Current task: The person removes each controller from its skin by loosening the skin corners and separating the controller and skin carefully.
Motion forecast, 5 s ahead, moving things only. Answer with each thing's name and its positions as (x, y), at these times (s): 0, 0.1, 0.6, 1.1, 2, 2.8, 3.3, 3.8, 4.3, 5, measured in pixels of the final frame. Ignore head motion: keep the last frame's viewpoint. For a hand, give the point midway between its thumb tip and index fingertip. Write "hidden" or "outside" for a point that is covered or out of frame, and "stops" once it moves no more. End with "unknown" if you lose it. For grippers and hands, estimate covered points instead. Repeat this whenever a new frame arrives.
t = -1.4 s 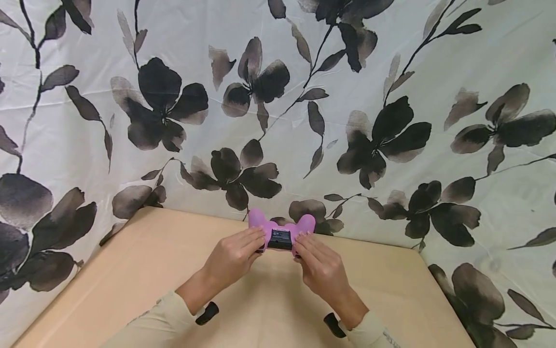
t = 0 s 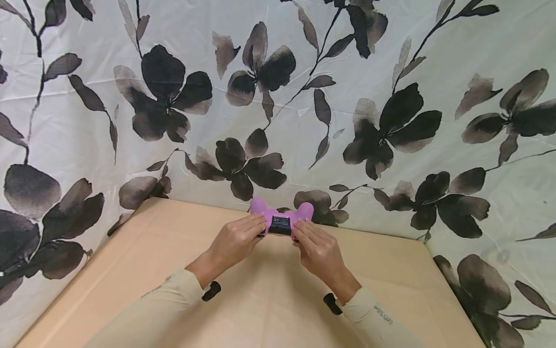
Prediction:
black game controller in pink silicone skin: (281, 221) (281, 222) (280, 219) (279, 217) (279, 217) (277, 221) (276, 224) (275, 229) (273, 234) (274, 237)
left hand: (272, 230) (273, 230) (273, 228) (271, 225) (272, 224) (270, 227) (269, 229) (264, 233) (262, 238) (262, 241)
right hand: (299, 234) (299, 234) (298, 231) (296, 229) (297, 228) (296, 231) (294, 235) (294, 240) (292, 245) (293, 248)

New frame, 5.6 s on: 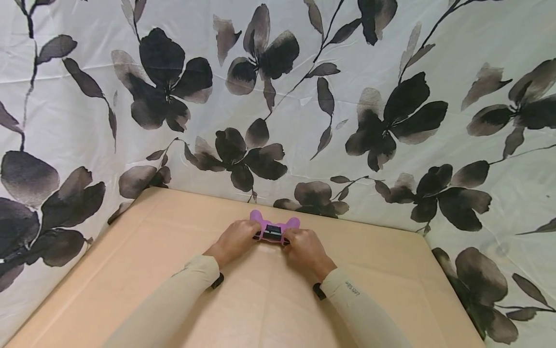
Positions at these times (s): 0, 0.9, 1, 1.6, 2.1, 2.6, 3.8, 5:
right hand: (291, 243) (285, 233) (285, 233) (287, 239) (288, 234) (296, 236) (300, 237) (301, 232)

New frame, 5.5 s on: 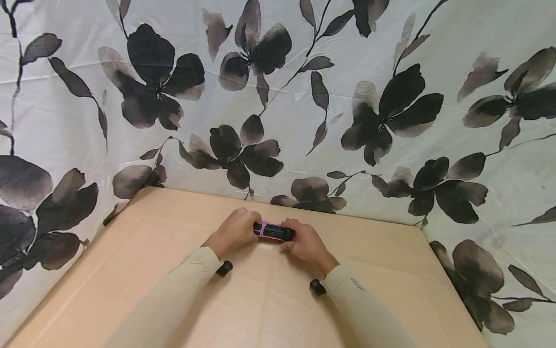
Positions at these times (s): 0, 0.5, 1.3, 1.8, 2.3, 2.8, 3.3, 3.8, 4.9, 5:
left hand: (263, 231) (264, 232) (277, 229) (274, 228) (271, 232) (274, 227) (264, 233) (275, 237) (257, 235) (258, 233)

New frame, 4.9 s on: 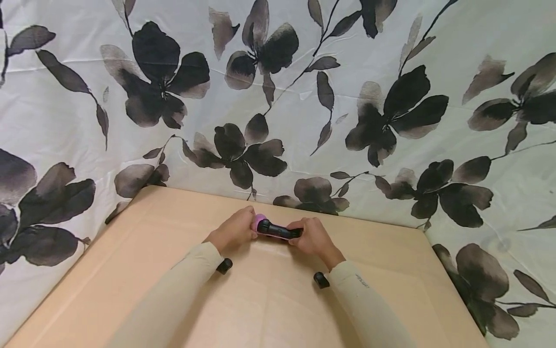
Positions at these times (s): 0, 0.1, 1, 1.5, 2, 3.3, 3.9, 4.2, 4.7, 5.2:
black game controller in pink silicone skin: (278, 230) (280, 230) (279, 230) (280, 229) (280, 223) (286, 215) (288, 218) stops
left hand: (259, 234) (261, 233) (274, 233) (273, 230) (273, 225) (279, 213) (279, 211) (278, 209) stops
right hand: (293, 237) (295, 237) (299, 232) (299, 230) (302, 225) (310, 216) (313, 215) (315, 213) stops

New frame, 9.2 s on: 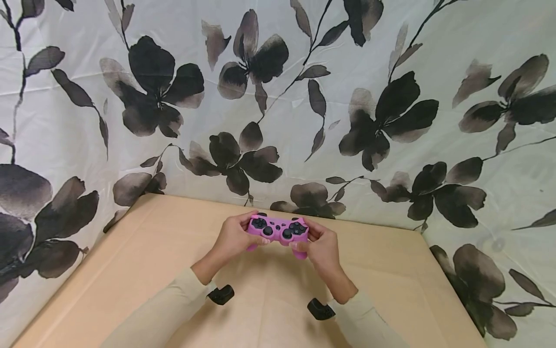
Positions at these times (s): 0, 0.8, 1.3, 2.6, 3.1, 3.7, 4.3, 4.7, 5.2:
black game controller in pink silicone skin: (278, 230) (274, 236) (273, 240) (271, 244) stops
left hand: (269, 226) (268, 234) (266, 238) (265, 243) stops
right hand: (304, 230) (300, 236) (296, 240) (295, 244) (293, 245) (292, 246) (293, 247) (293, 249) (285, 244)

